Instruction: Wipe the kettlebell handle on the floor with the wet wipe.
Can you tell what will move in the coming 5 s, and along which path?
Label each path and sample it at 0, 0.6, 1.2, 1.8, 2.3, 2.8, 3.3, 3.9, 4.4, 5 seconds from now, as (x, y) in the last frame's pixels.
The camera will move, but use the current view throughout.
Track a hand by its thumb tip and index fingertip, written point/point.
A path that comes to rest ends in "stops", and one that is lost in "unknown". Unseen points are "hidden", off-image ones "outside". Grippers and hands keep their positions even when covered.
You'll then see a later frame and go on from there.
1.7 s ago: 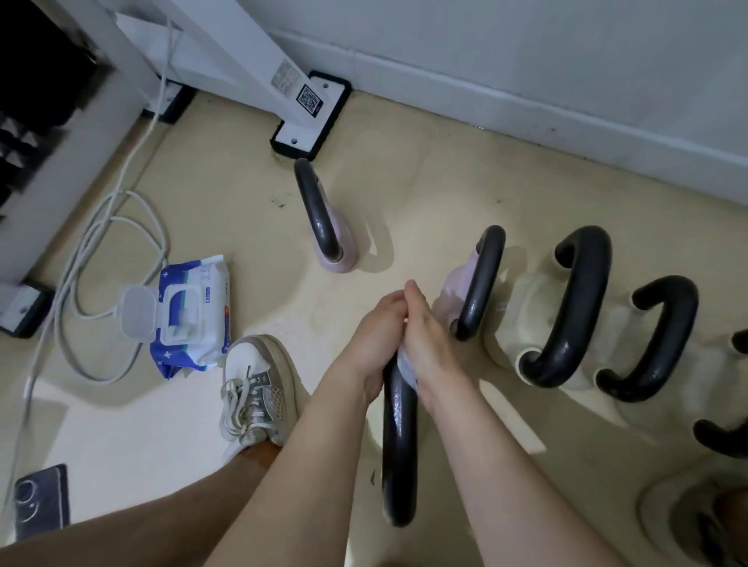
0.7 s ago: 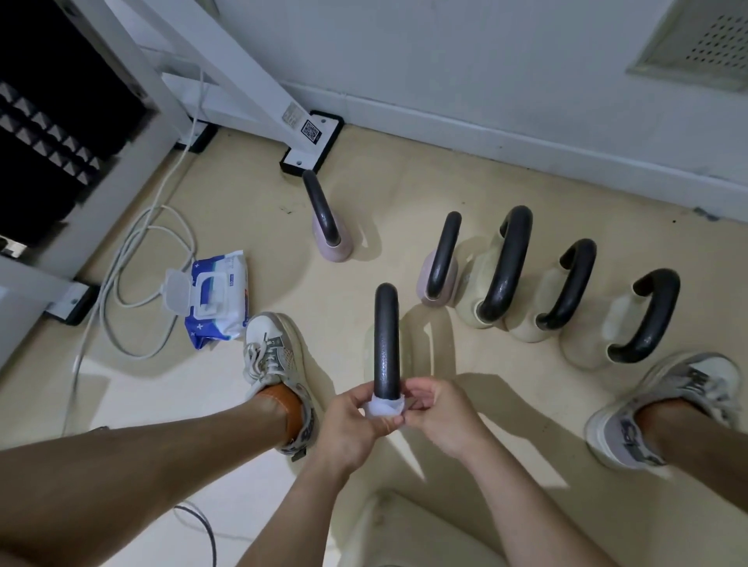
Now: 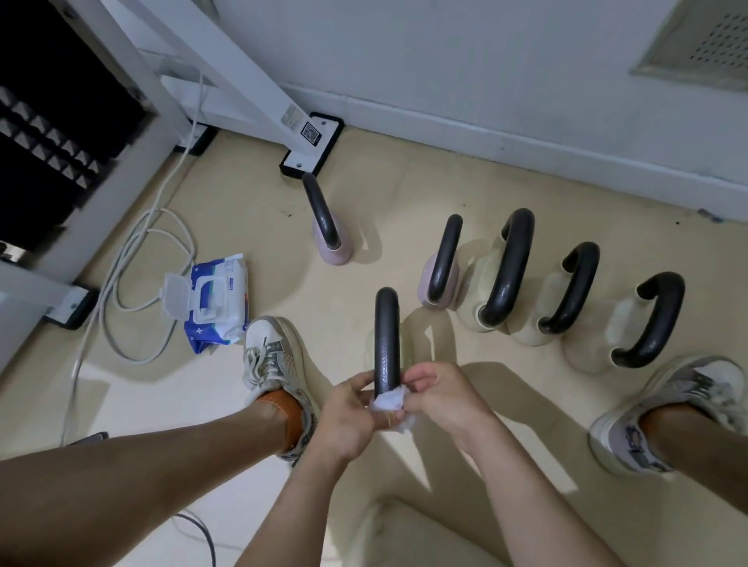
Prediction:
white wet wipe: (392, 403) (375, 343) (362, 299) (349, 364) (393, 294) (416, 204) (379, 203) (328, 224) (323, 217) (335, 253)
cream kettlebell with black handle: (387, 350) (388, 367) (388, 371) (391, 357) (389, 347) (395, 253) (397, 246) (403, 243) stops
pink kettlebell with black handle: (327, 223) (327, 223) (327, 223) (327, 223) (327, 223) (327, 223) (327, 223) (327, 223) (326, 221) (334, 272)
left hand: (404, 416)/(396, 379) (395, 293)/(373, 287) (339, 305)/(353, 318) (361, 355)/(367, 363) (392, 318)/(380, 323) (411, 213)/(408, 222) (369, 222)/(369, 224) (301, 217)/(296, 207) (306, 210)/(303, 210) (344, 273)/(338, 288)
right hand: (402, 404)/(398, 382) (390, 304)/(387, 294) (393, 289)/(418, 282) (371, 362)/(370, 361) (370, 323)/(363, 331) (390, 226)/(382, 230) (391, 210)/(409, 192) (350, 204)/(351, 213) (328, 212)/(332, 209) (334, 288)/(323, 273)

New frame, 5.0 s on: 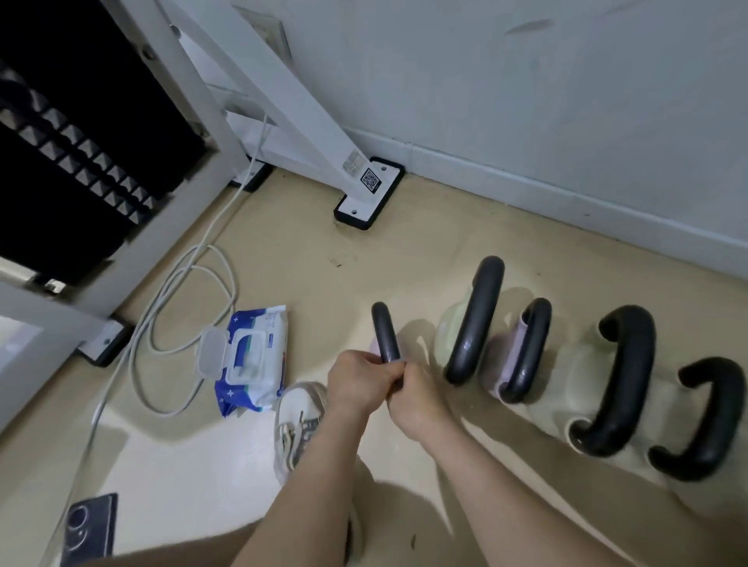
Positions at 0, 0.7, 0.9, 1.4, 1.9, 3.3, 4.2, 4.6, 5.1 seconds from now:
white wet wipe: (395, 333) (411, 396) (417, 416) (424, 427) (457, 493) (428, 423) outside (451, 536) (420, 434)
pink kettlebell with black handle: (387, 346) (429, 470) (430, 499) (437, 514) (442, 503) (436, 500) (435, 488) (434, 489) (431, 509)
left hand: (405, 363)/(397, 380) (444, 466)/(422, 452) (422, 430)/(417, 422) (434, 457)/(430, 427) (443, 458)/(417, 441) (423, 424)/(446, 430) outside/(465, 548) (459, 541)/(458, 518) (419, 438)/(425, 423)
right hand: (392, 380)/(378, 355) (433, 466)/(421, 488) (423, 443)/(423, 428) (428, 447)/(410, 459) (474, 486)/(467, 478) (427, 425)/(406, 431) outside/(455, 561) (467, 559)/(452, 513) (430, 444)/(419, 416)

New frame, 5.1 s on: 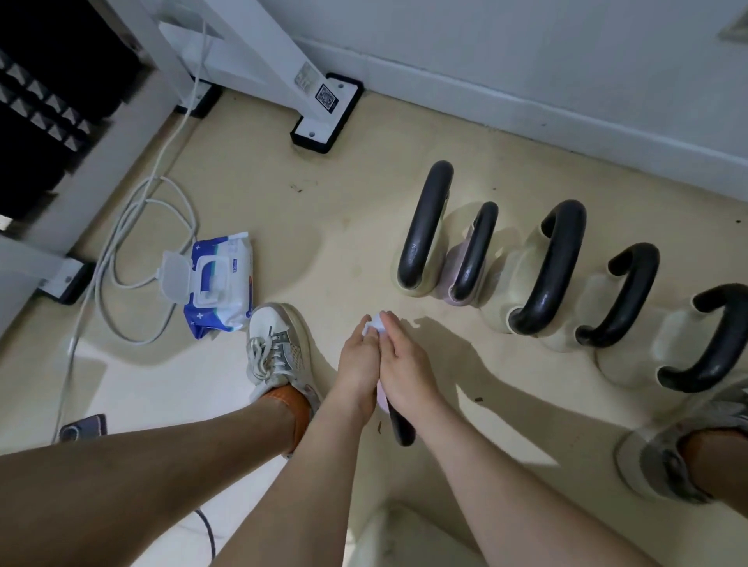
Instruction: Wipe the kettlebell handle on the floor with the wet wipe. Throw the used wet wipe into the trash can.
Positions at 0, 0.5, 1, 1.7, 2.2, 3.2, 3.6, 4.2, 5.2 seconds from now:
white wet wipe: (375, 326) (377, 338) (397, 355) (395, 329) (402, 409) (396, 441) (350, 361) hidden outside
pink kettlebell with black handle: (390, 392) (380, 375) (390, 366) (394, 378) (393, 377) (393, 383) (351, 291) (367, 206) (402, 270)
left hand: (374, 329)/(381, 321) (378, 337)/(369, 324) (400, 353)/(380, 324) (383, 317)/(400, 323) (424, 415)/(396, 377) (387, 370)/(406, 386) (348, 279)/(364, 299) (363, 205)/(380, 214) outside
right hand: (383, 330)/(375, 312) (388, 347)/(375, 335) (394, 396)/(380, 394) (403, 315)/(396, 326) (415, 409)/(411, 390) (403, 390)/(388, 393) (340, 291)/(341, 288) (354, 211)/(360, 214) outside

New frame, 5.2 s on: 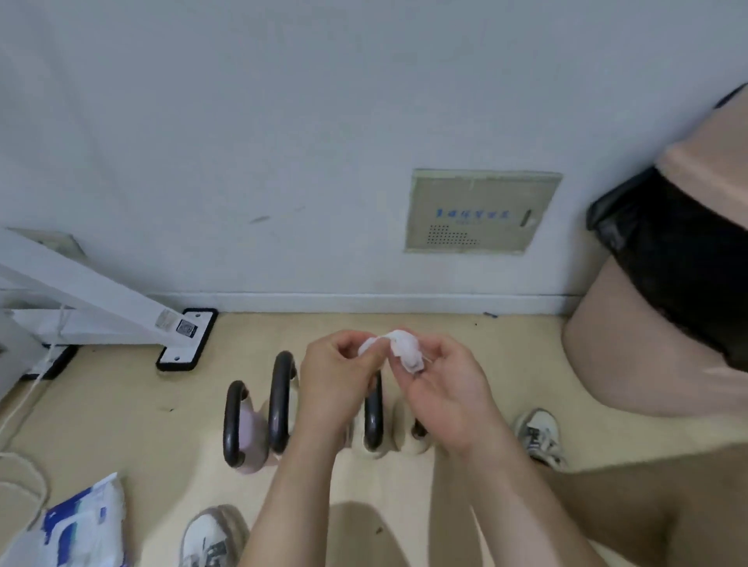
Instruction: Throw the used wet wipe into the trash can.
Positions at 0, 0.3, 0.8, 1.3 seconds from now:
white wet wipe: (397, 348) (547, 314) outside outside
left hand: (385, 338)/(388, 345) (540, 318)/(559, 308) outside outside
right hand: (405, 348)/(386, 332) (542, 323)/(544, 300) outside outside

